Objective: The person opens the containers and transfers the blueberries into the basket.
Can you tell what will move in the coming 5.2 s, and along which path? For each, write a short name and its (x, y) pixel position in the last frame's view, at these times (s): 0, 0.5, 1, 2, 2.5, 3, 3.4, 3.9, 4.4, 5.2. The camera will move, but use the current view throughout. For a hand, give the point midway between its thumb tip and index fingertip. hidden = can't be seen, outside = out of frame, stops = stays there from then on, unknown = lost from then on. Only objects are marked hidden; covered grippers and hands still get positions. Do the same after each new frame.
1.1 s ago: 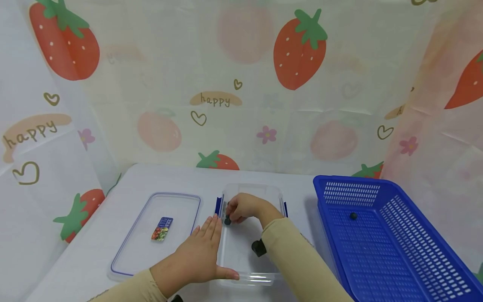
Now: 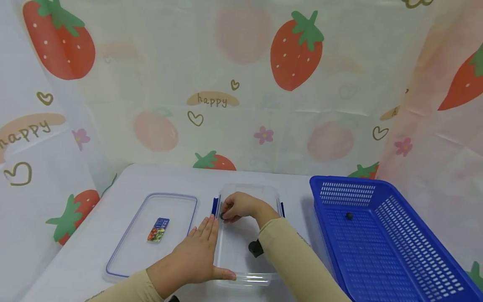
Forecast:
blueberry: (222, 216) (227, 199) (248, 176) (319, 174) (338, 188) (342, 199) (338, 201) (332, 204) (326, 208) (326, 208)
right hand: (222, 212) (226, 196) (245, 175) (310, 173) (328, 185) (332, 195) (333, 195) (331, 186) (308, 174) (256, 174)

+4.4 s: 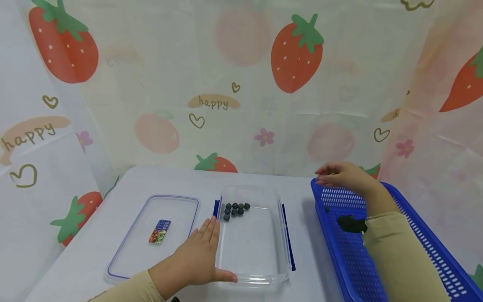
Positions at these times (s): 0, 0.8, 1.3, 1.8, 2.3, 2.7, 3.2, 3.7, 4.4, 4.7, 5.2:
blueberry: (226, 218) (226, 218) (226, 218) (226, 218) (226, 218) (226, 218) (225, 217) (224, 209) (244, 179) (271, 168) (316, 174)
right hand: (309, 175) (257, 176) (235, 189) (226, 202) (226, 210) (228, 214) (225, 214) (224, 205) (241, 177) (266, 169) (308, 175)

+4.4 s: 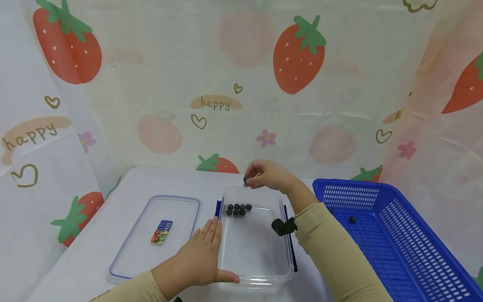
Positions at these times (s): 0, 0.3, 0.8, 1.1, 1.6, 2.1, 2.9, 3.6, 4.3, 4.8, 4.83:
blueberry: (246, 180) (273, 169) (319, 175) (328, 191) (331, 207) (335, 215) hidden hidden hidden hidden hidden
right hand: (243, 178) (269, 169) (310, 176) (319, 191) (322, 206) (327, 212) (329, 196) (289, 176) (243, 182) (229, 197) (229, 197)

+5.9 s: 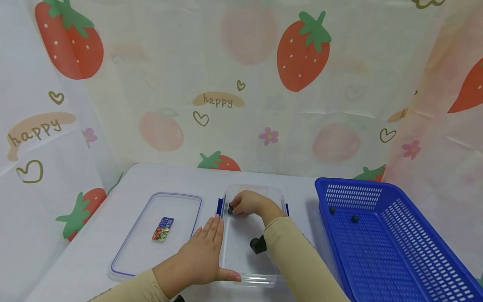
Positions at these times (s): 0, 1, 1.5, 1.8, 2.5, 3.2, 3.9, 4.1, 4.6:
blueberry: (230, 211) (229, 205) (246, 178) (274, 162) (337, 171) (347, 202) hidden hidden hidden
right hand: (230, 206) (228, 201) (243, 177) (268, 163) (327, 170) (337, 201) (336, 216) (338, 211) (331, 191)

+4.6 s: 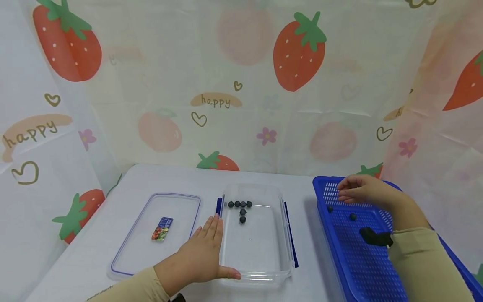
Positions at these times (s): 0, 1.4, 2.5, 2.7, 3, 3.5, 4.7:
blueberry: (242, 220) (242, 220) (242, 220) (242, 221) (242, 223) (243, 226) (259, 189)
right hand: (329, 190) (238, 192) (241, 214) (240, 217) (240, 220) (241, 222) (255, 189)

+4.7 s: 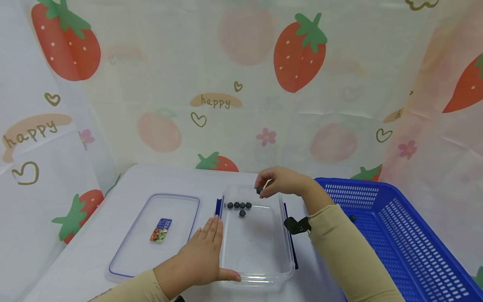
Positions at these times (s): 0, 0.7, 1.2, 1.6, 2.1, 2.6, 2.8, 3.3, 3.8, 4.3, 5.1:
blueberry: (259, 190) (308, 181) (327, 187) (344, 198) (355, 213) (348, 243) stops
right hand: (255, 190) (299, 181) (318, 186) (334, 195) (344, 209) (349, 216) (349, 211) (342, 189) (298, 177) (261, 178) (234, 196)

